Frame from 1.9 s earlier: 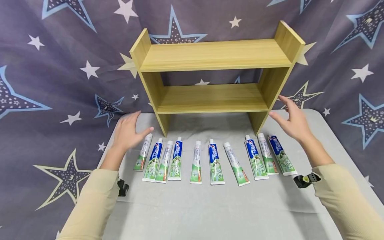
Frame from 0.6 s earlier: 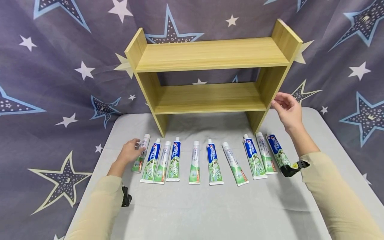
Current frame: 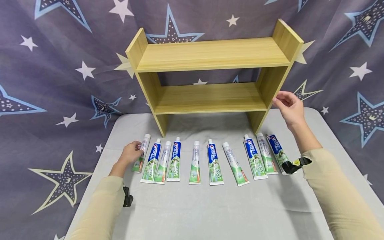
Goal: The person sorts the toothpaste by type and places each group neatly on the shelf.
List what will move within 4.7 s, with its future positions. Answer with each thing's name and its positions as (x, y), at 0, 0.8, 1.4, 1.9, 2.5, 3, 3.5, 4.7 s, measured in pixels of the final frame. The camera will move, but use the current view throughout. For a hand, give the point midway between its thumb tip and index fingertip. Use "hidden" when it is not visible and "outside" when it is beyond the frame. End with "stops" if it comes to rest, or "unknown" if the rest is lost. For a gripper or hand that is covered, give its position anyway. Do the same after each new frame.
white and green toothpaste tube: (142, 153) (142, 153) (143, 154) (144, 153) (144, 153) (143, 153) (146, 152) (167, 144)
left hand: (138, 147) (139, 149) (140, 150) (141, 151) (141, 151) (141, 151) (146, 149) (163, 141)

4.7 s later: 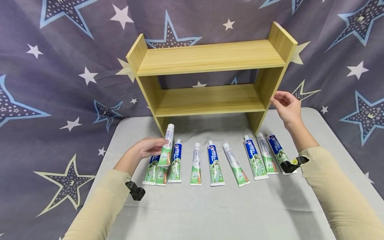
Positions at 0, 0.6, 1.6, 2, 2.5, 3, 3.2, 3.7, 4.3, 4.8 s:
white and green toothpaste tube: (167, 145) (169, 139) (167, 124) (166, 114) (167, 103) (167, 91) (166, 89) (169, 82) (168, 64) (168, 59)
left hand: (164, 143) (166, 137) (163, 122) (162, 112) (164, 99) (167, 89) (165, 86) (169, 80) (167, 63) (165, 58)

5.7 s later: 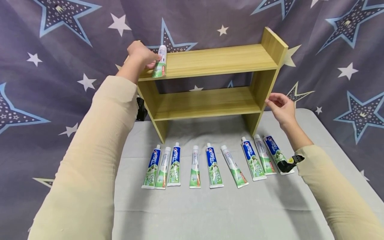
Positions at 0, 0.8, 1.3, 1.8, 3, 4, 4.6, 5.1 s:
left hand: (147, 51) (154, 59) (154, 65) (140, 90) (145, 147) (149, 161) stops

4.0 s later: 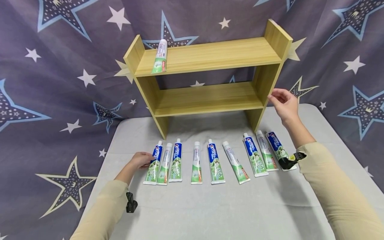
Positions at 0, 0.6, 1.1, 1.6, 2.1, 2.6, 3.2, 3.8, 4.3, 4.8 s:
blue and green Crest toothpaste tube: (154, 163) (155, 164) (155, 164) (155, 166) (157, 166) (161, 164) (167, 161) (170, 155) (173, 148) (174, 133)
left hand: (150, 158) (152, 159) (151, 160) (152, 162) (155, 161) (159, 158) (165, 155) (168, 150) (172, 144) (172, 128)

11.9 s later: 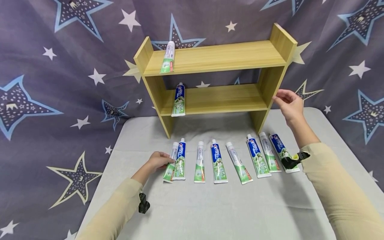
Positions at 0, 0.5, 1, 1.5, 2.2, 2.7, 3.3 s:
white and green toothpaste tube: (172, 163) (169, 158) (175, 157) (179, 155) (187, 147) (190, 138) (193, 128)
left hand: (168, 159) (166, 155) (171, 153) (176, 152) (183, 142) (186, 134) (190, 124)

